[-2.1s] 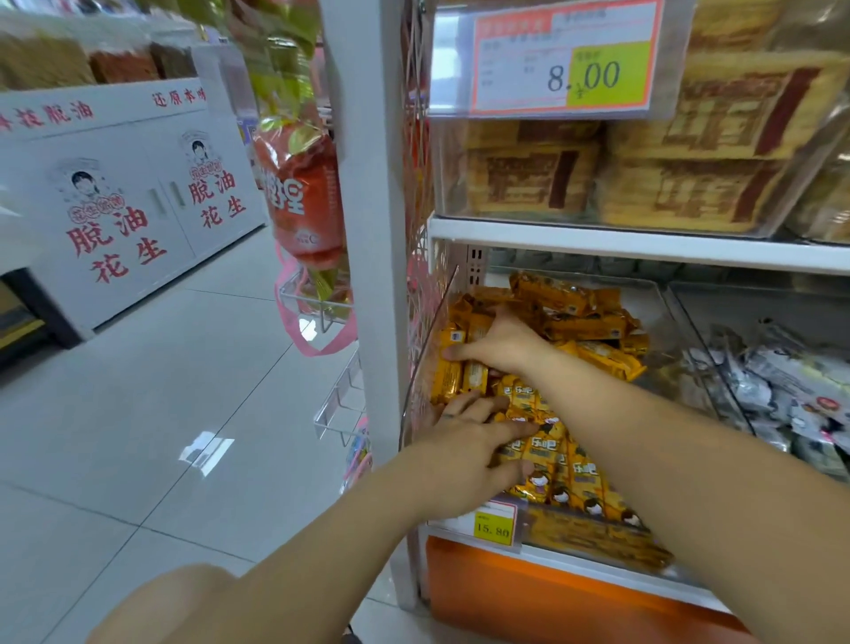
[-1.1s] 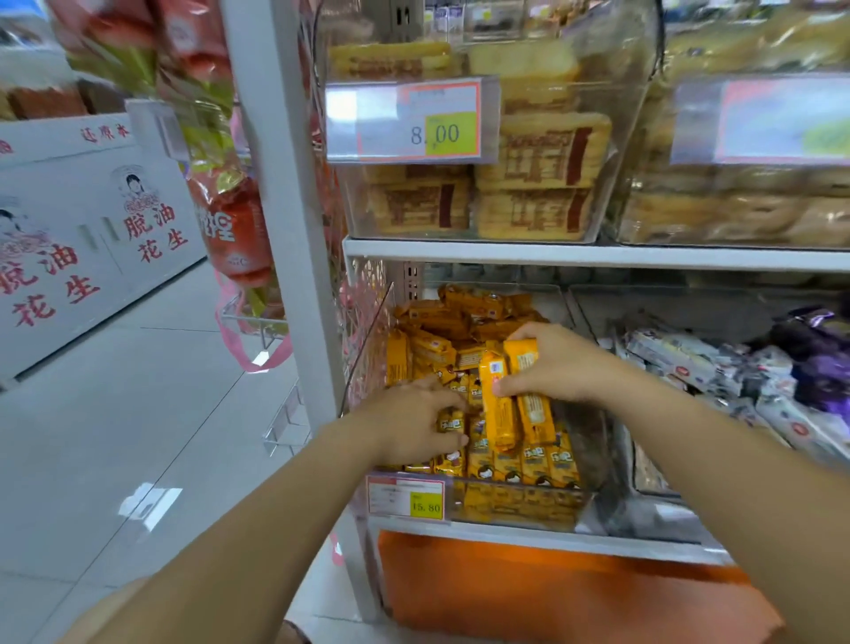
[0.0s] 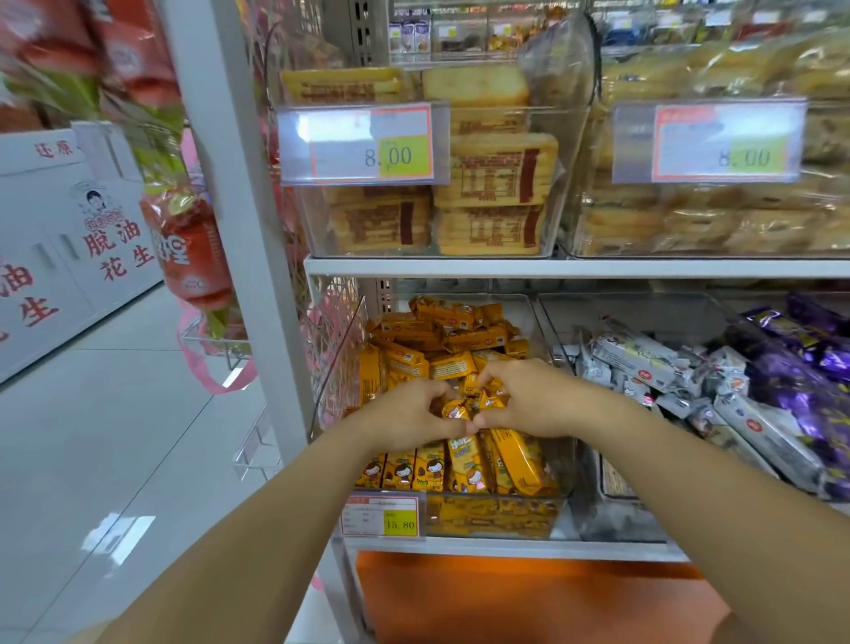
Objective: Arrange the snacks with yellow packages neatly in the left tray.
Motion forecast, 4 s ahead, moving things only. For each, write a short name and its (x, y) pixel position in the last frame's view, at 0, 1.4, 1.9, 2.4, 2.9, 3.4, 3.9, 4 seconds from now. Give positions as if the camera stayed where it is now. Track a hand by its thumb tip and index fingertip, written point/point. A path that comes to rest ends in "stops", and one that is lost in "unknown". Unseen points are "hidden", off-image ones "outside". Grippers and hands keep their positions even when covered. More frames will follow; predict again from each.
yellow snack pack: (465, 451) (514, 450) stops
yellow snack pack: (515, 451) (541, 461) stops
left hand: (477, 422)/(463, 395) (478, 379)/(487, 362) (524, 404)/(499, 380) (518, 398)/(513, 377) (498, 356)/(503, 340) (508, 374)/(525, 341) (491, 370)/(525, 358) (491, 372)/(527, 368)
right hand: (466, 422)/(469, 378) (543, 378)/(522, 359) (539, 379)/(519, 355) (545, 378)/(525, 356) (563, 356)/(535, 346) (558, 359)/(533, 346) stops

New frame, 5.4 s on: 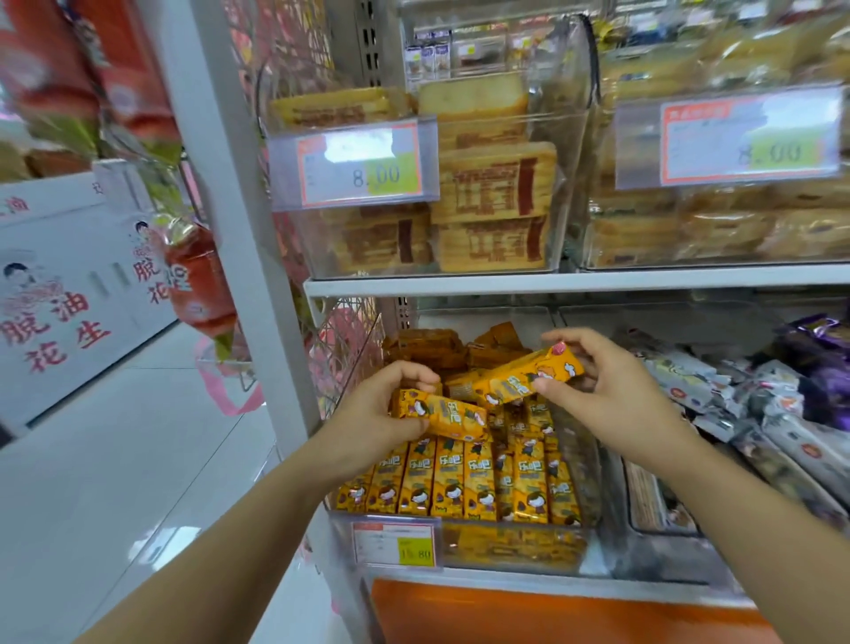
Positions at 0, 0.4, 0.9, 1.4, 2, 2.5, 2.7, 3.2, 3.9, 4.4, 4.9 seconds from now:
yellow snack pack: (530, 481) (530, 481) (530, 481) (530, 481) (530, 481) (515, 485) (503, 482) stops
yellow snack pack: (529, 374) (555, 439) (563, 483) stops
yellow snack pack: (442, 414) (482, 405) (507, 411) (551, 397) (544, 408) (530, 403) (530, 406) (530, 482) stops
yellow snack pack: hidden hidden hidden hidden hidden hidden hidden hidden (479, 380) (511, 359) (539, 363)
left hand: (428, 424)/(440, 383) (479, 418)/(477, 412) (524, 424)/(518, 374) (528, 431)/(529, 407) (538, 467)/(528, 417) (526, 474)/(513, 435) (516, 480)/(515, 422) (509, 474)/(517, 409) (472, 399)/(487, 364) (482, 383)/(483, 359) (498, 353)/(492, 343)
right hand: (531, 378)/(534, 339) (538, 401)/(528, 368) (539, 410)/(523, 385) (543, 377)/(550, 347) (542, 385)/(554, 357) (530, 373)/(534, 350) (528, 379)/(528, 356) (521, 449)/(516, 435) (559, 381)/(545, 368) (540, 385)/(530, 338) (537, 404)/(544, 367)

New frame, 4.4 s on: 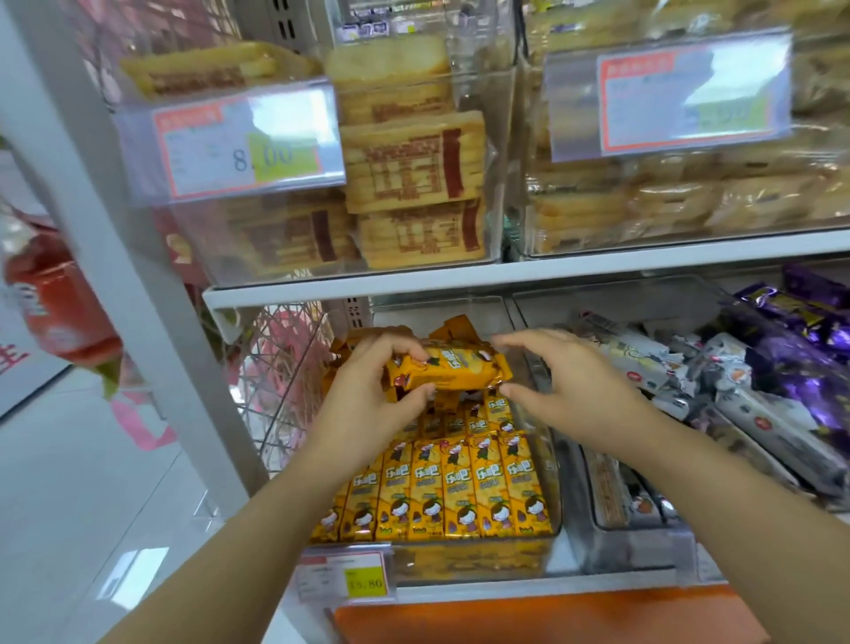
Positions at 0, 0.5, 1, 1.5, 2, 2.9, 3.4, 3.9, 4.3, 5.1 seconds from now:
yellow snack pack: (449, 368) (478, 372) (476, 388) (475, 403) stops
yellow snack pack: hidden hidden hidden hidden hidden (428, 385) (429, 415) (457, 406) stops
left hand: (433, 385)/(431, 360) (449, 350)/(443, 339) (472, 363)/(454, 342) (476, 374)/(470, 362) (438, 395)/(447, 368) (414, 351)/(415, 356) (426, 392)/(399, 409) (458, 410)/(450, 387) (458, 429)/(459, 386) (442, 363)/(441, 338)
right hand: (495, 382)/(482, 331) (492, 403)/(498, 361) (511, 372)/(501, 345) (503, 379)/(492, 356) (503, 380)/(491, 357) (505, 384)/(493, 362) (504, 386)/(492, 365) (502, 383)/(490, 362) stops

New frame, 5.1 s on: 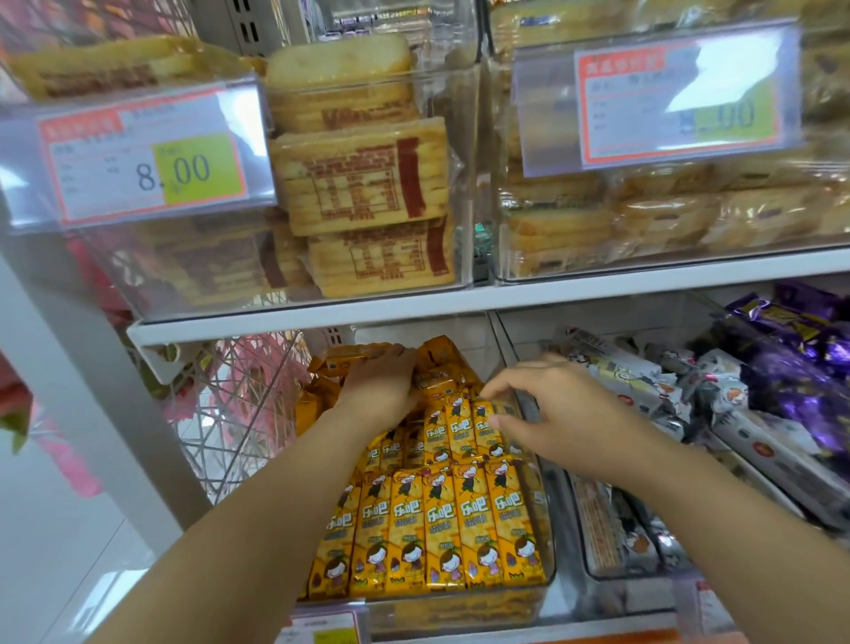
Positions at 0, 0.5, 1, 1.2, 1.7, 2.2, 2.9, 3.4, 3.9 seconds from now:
yellow snack pack: hidden (409, 420) (411, 437) (412, 439) (408, 442) (408, 442) (408, 442) hidden hidden
yellow snack pack: hidden hidden hidden hidden hidden (464, 372) (406, 411) (368, 463) (420, 507)
yellow snack pack: hidden hidden hidden hidden hidden hidden (366, 394) (316, 442) (356, 470)
left hand: (423, 384)/(422, 357) (424, 436)/(400, 420) (418, 441)/(425, 405) (409, 434)/(423, 412) (439, 363)/(439, 325) (457, 372)/(469, 348) (374, 435)/(386, 414) (332, 490)/(341, 470) (347, 495)/(344, 479)
right hand: (481, 410)/(467, 387) (480, 415)/(468, 391) (480, 415)/(467, 393) (481, 415)/(468, 391) (488, 397)/(477, 378) (486, 398)/(476, 380) (444, 397)/(441, 343) (374, 439)/(390, 383) (403, 467)/(420, 438)

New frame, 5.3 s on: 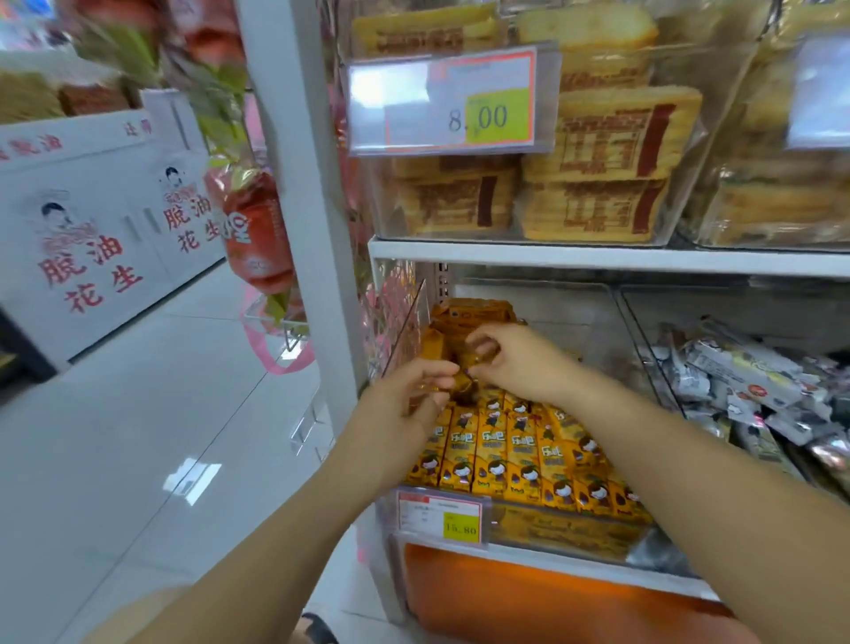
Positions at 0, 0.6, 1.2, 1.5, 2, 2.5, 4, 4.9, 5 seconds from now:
yellow snack pack: (433, 348) (440, 342) (603, 380) (591, 397) (586, 396) stops
yellow snack pack: hidden hidden (467, 368) (469, 367) (467, 362) (470, 377) (472, 385) stops
left hand: (445, 388)/(464, 367) (424, 413)/(443, 391) (465, 379)/(480, 380) (455, 374)/(472, 350) (469, 331)/(462, 308) (465, 367)/(452, 378) (545, 360)/(558, 355) (544, 314)/(534, 303) (531, 306)/(520, 289)
right hand: (464, 371)/(459, 338) (435, 333)/(450, 299) (588, 388)/(613, 380) (577, 381)/(599, 376) (570, 370)/(575, 371) (563, 373)/(567, 372) (621, 359)/(610, 353) (617, 366)/(607, 362) (610, 367)/(597, 363)

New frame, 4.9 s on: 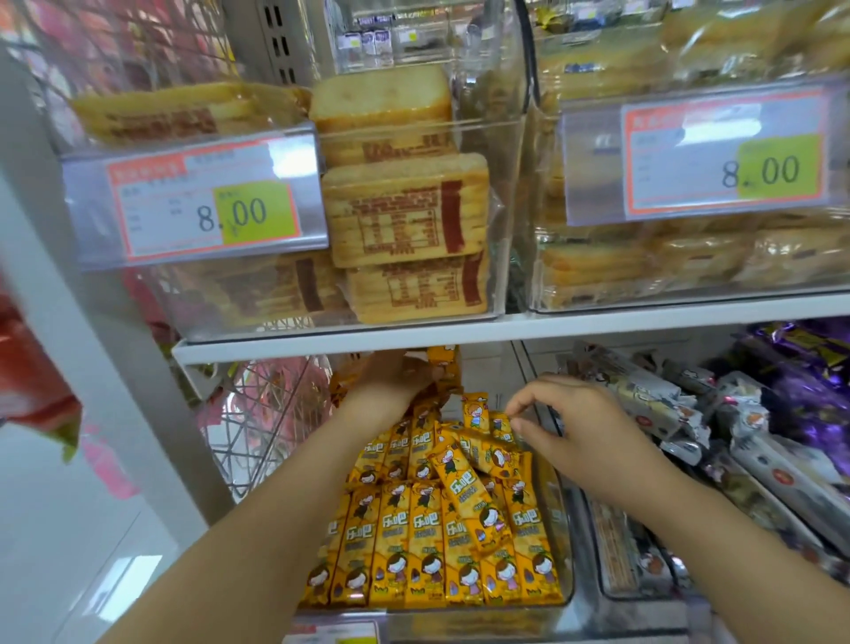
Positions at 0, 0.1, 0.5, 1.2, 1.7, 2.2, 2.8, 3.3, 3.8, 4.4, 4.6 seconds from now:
yellow snack pack: (470, 495) (470, 495) (470, 495) (470, 495) (470, 495) (470, 495) (470, 495) (470, 495) (470, 495) (433, 483) (352, 432)
yellow snack pack: (483, 451) (483, 451) hidden hidden hidden hidden hidden hidden (501, 461) (482, 452) (428, 425)
yellow snack pack: (442, 372) (426, 375) (352, 435) (351, 448) (353, 444) (351, 447) (351, 447) (351, 447) (351, 447) (351, 447) hidden
yellow snack pack: hidden hidden hidden hidden hidden (349, 385) (319, 410) (323, 451) (313, 469) (313, 469) hidden
left hand: (441, 365)/(431, 354) (422, 363)/(411, 344) (360, 420)/(366, 384) (268, 548)/(287, 534) (264, 546)/(286, 537) (270, 546)/(289, 536) (266, 550)/(289, 538) (263, 549)/(294, 534) (403, 525)/(418, 486) (430, 507)/(442, 483) (358, 460)/(364, 433)
right hand: (510, 420)/(500, 417) (503, 422)/(490, 420) (347, 427)/(354, 358) (345, 428)/(353, 402) (348, 441)/(349, 393) (369, 375)/(370, 354) (330, 398)/(347, 353) (340, 450)/(329, 430) (472, 487)/(454, 440) (501, 471)/(502, 454) (434, 454)/(422, 420)

